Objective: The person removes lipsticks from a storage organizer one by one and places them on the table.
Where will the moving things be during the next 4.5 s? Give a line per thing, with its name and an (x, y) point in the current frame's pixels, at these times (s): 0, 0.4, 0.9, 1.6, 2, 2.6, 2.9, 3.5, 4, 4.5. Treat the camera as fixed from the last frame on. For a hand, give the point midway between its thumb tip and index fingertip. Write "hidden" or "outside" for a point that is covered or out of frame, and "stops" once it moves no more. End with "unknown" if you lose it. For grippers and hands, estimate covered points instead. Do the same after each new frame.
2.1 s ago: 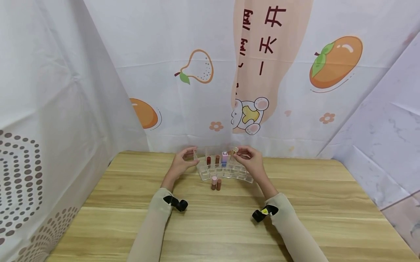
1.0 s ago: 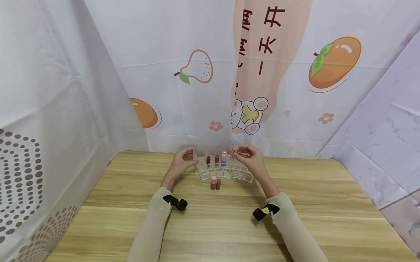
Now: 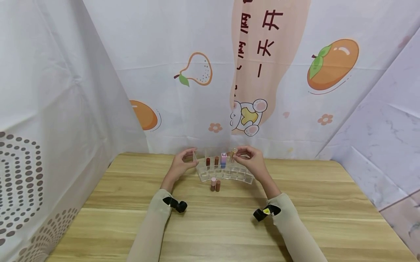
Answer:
slim gold lipstick tube: (234, 154) (234, 155) (234, 155) (230, 161) (229, 164) (228, 167) (228, 169) (227, 172) stops
right hand: (234, 155) (234, 154) (235, 154) (230, 161) (229, 164) (229, 167) (228, 169) (227, 172) stops

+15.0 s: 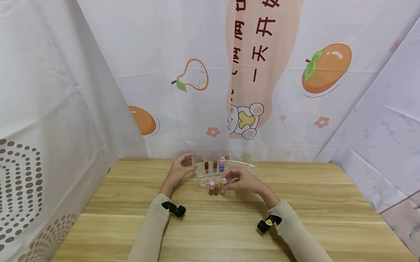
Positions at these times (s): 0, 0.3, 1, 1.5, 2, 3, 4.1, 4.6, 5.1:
right hand: (222, 186) (222, 186) (222, 184) (224, 178) (227, 165) (227, 155) (222, 161) stops

